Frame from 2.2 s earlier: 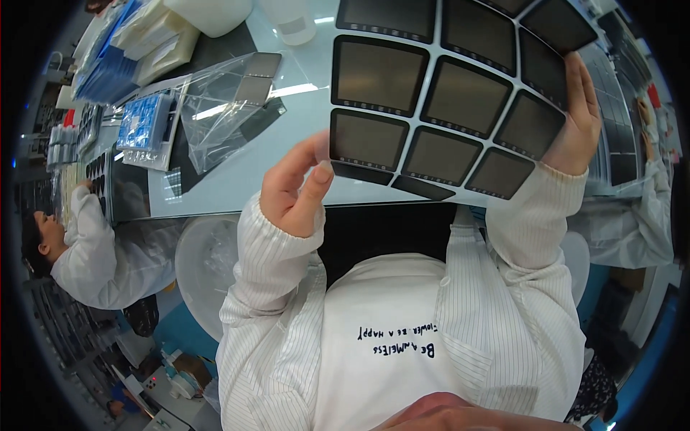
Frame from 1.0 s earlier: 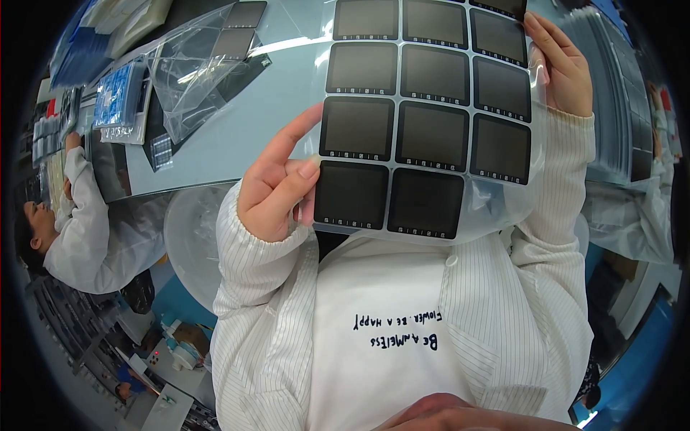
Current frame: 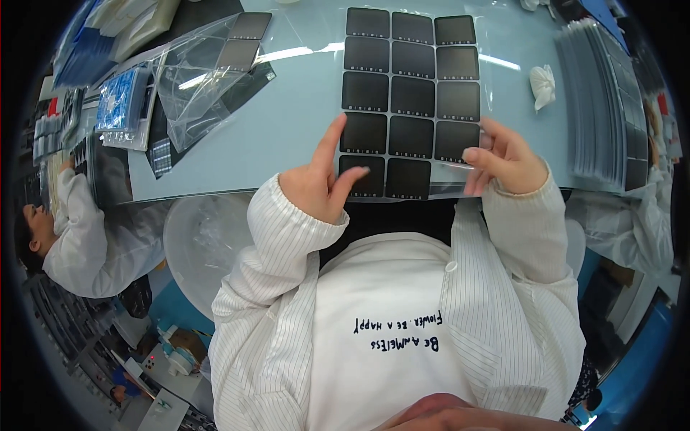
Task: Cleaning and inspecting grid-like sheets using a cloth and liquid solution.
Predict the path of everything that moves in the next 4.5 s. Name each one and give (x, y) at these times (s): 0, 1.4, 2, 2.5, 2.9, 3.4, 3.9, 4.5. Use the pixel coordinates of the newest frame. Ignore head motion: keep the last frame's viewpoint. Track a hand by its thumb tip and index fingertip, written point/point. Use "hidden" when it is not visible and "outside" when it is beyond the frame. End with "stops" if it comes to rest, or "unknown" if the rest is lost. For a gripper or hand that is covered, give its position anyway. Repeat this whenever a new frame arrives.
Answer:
clear sheet with grid of dark panels: (412, 96) (397, 79) (389, 78) (397, 79) (401, 72) (407, 78) (398, 67) (398, 67)
dark rectangular panel: (411, 136) (344, 124) hidden hidden hidden hidden hidden hidden
transparent plastic backing film: (205, 78) (205, 78) (205, 78) (205, 78) (205, 78) (209, 66) (207, 70) (273, 139)
dark rectangular panel: (250, 26) (250, 26) (250, 26) (250, 26) (250, 26) (250, 26) (251, 27) (422, 87)
dark rectangular panel: (238, 55) (238, 55) (238, 55) (238, 55) (238, 55) (238, 55) (240, 57) (360, 130)
left hand: (353, 169)/(332, 115) (325, 120)/(329, 140) (246, 169)/(252, 173) (285, 188)/(291, 185) (223, 161)/(225, 138) (211, 75)/(154, 74) (217, 105)/(210, 88) (308, 235)/(283, 217)
right hand: (474, 139)/(459, 123) (452, 130)/(451, 100) (454, 125)/(451, 99) (453, 135)/(457, 107) (461, 133)/(472, 102) (459, 143)/(480, 106) (485, 140)/(502, 114) (387, 130)/(350, 108)

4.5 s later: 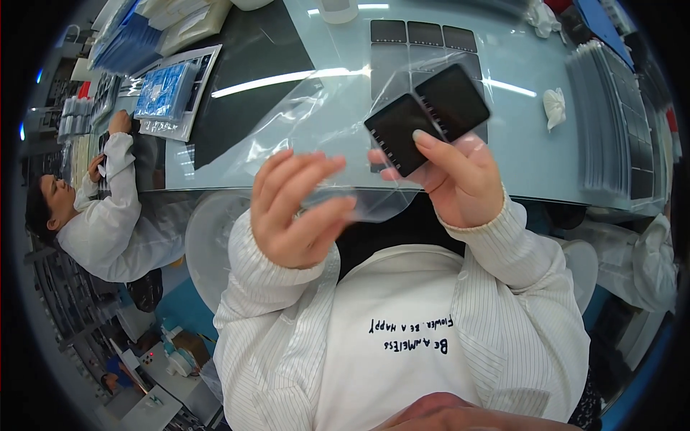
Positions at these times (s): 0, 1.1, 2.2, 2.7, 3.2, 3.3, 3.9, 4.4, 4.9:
transparent plastic backing film: (329, 135) (308, 152) (292, 166) (300, 152) (303, 153) (306, 153) (354, 177) (373, 200) (271, 214)
dark rectangular panel: (453, 101) (363, 187) (479, 88) (428, 120) (427, 120) (425, 120) (431, 120) stops
dark rectangular panel: (403, 134) (312, 174) (324, 163) (341, 146) (347, 153) (349, 154) (416, 217) (422, 230) (491, 228)
left hand: (350, 222)/(332, 202) (358, 197)/(360, 199) (257, 193)/(281, 210) (262, 186)/(290, 203) (269, 192)/(296, 208) (274, 195)/(300, 209) (345, 250)/(349, 257) (357, 256)/(352, 271) (226, 221)/(237, 229)
right hand: (426, 133)/(395, 116) (376, 210)/(356, 162) (506, 84)/(503, 81) (427, 139)/(428, 125) (427, 135)/(428, 122) (430, 138)/(432, 123) (398, 258)/(376, 190) (419, 272)/(382, 211) (504, 276)/(462, 186)

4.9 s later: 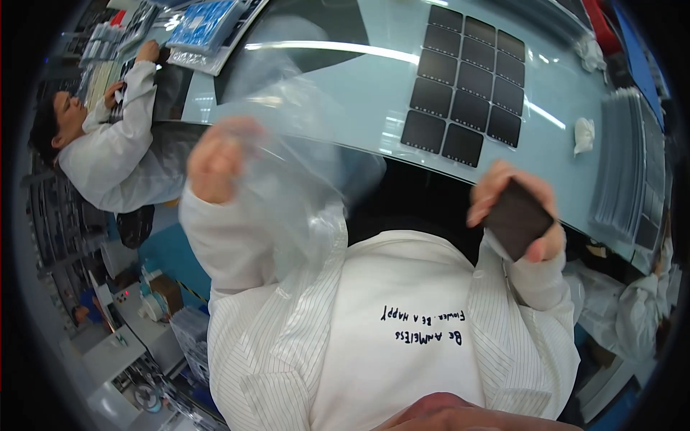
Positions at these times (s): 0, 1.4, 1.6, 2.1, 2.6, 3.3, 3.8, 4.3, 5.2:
dark rectangular panel: (517, 219) (496, 157) (497, 156) stops
crumpled white cloth: (583, 135) (583, 135) (583, 135) (578, 135) (520, 56) (525, 56) (483, 71) (512, 91) (451, 99)
left hand: (242, 158)/(251, 170) (273, 156)/(265, 175) (336, 111)/(336, 120) (393, 90)/(415, 63) (395, 99)/(413, 72) (395, 101)/(412, 69) (397, 98)/(415, 66) (400, 93)/(415, 64) (401, 86)/(414, 59)
right hand: (519, 271)/(499, 171) (487, 182)/(499, 161) (488, 188)/(501, 162) (581, 131)/(592, 128) (516, 68)/(518, 54) (516, 58)/(525, 51) (491, 73)/(499, 62) (497, 101)/(508, 94) (453, 99)/(471, 93)

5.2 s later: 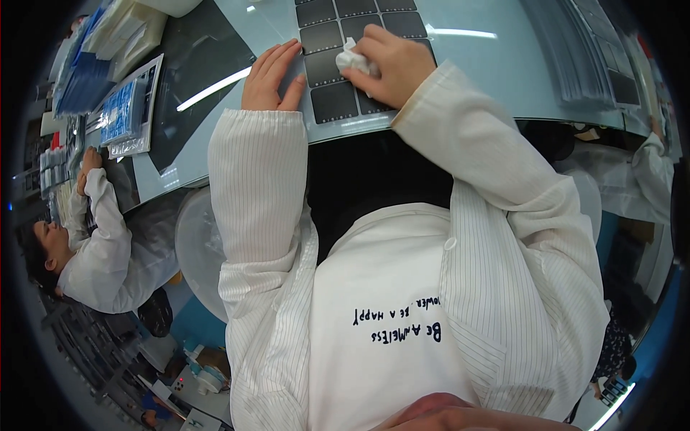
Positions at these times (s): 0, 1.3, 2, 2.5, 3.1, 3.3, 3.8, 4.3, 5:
clear sheet with grid of dark panels: (360, 29) (360, 29) (360, 29) (356, 34) (462, 10) (590, 9) (599, 42) (590, 23) (590, 23)
dark rectangular panel: (369, 56) (369, 56) (369, 56) (369, 56) (499, 27) (616, 45) (613, 66) (609, 39) (609, 39)
dark rectangular panel: (422, 85) (422, 85) (422, 85) (413, 88) (563, 40) hidden (636, 96) hidden hidden
crumpled white cloth: (354, 60) (354, 94) (485, 12) stops
left hand: (301, 75)/(299, 44) (300, 72)/(302, 42) (294, 81)/(295, 49) (289, 87)/(295, 54) (292, 89)/(292, 63) (292, 88)/(294, 63) (291, 89)/(291, 66) (292, 86)/(292, 68) (288, 79)/(291, 62)
right hand: (353, 60)/(369, 44) (355, 101)/(371, 87) (495, 68)/(489, 47) (433, 113)/(426, 89) (564, 64)/(573, 47) (649, 94)/(654, 96) (638, 100)/(639, 102) outside outside

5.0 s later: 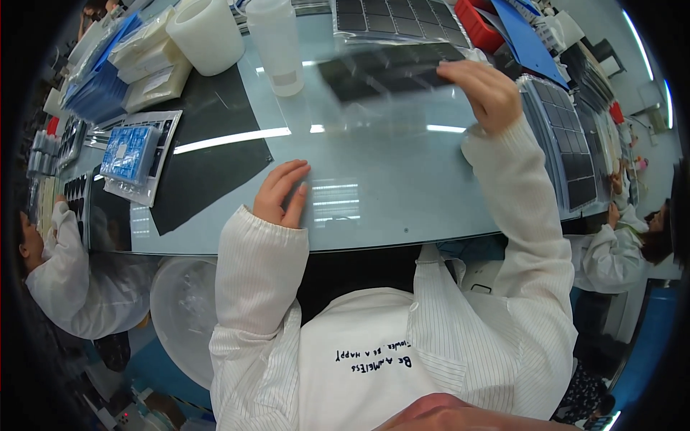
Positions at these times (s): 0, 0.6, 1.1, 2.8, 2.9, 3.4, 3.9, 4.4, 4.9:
clear sheet with grid of dark panels: (390, 71) (401, 238) (384, 222) (408, 236) (405, 235) (395, 237) (386, 238) (388, 223) (393, 226)
left hand: (302, 188)/(306, 171) (328, 174)/(307, 151) (305, 181)/(312, 178) (310, 218)/(312, 219) (303, 217)/(305, 215) (285, 216)/(289, 213) (264, 213)/(279, 207) (278, 217)/(287, 234) (283, 217)/(292, 238)
right hand: (459, 80)/(445, 67) (457, 211)/(444, 212) (457, 194)/(461, 183) (491, 204)/(488, 207) (487, 204)/(485, 206) (477, 207)/(478, 211) (476, 198)/(471, 197) (491, 156)/(486, 143) (496, 165)/(493, 147)

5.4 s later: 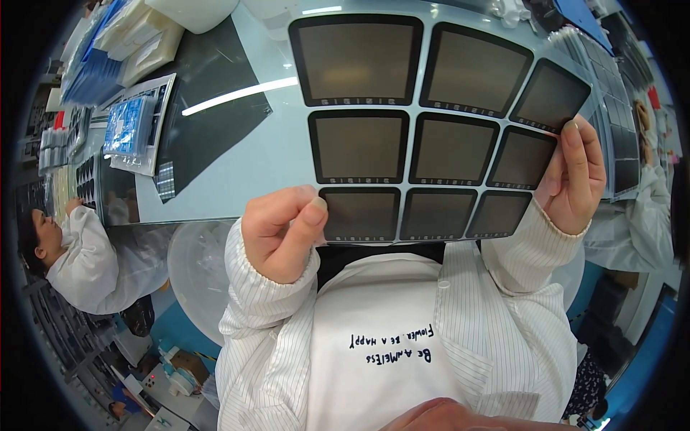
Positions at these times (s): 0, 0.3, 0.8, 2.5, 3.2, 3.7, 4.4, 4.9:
clear sheet with grid of dark panels: (437, 213) (456, 215) (469, 216) (391, 153) (363, 82) (399, 80) (492, 87) (543, 47)
left hand: (316, 205)/(319, 225) (342, 214)/(341, 229) (365, 226)/(358, 233) (266, 206)/(286, 202) (218, 207)/(244, 189) (238, 203)/(262, 193) (323, 211)/(337, 211) (330, 203)/(332, 215)
right hand: (568, 133)/(566, 107) (579, 135)/(572, 110) (586, 136)/(578, 111) (572, 76)/(560, 46) unknown

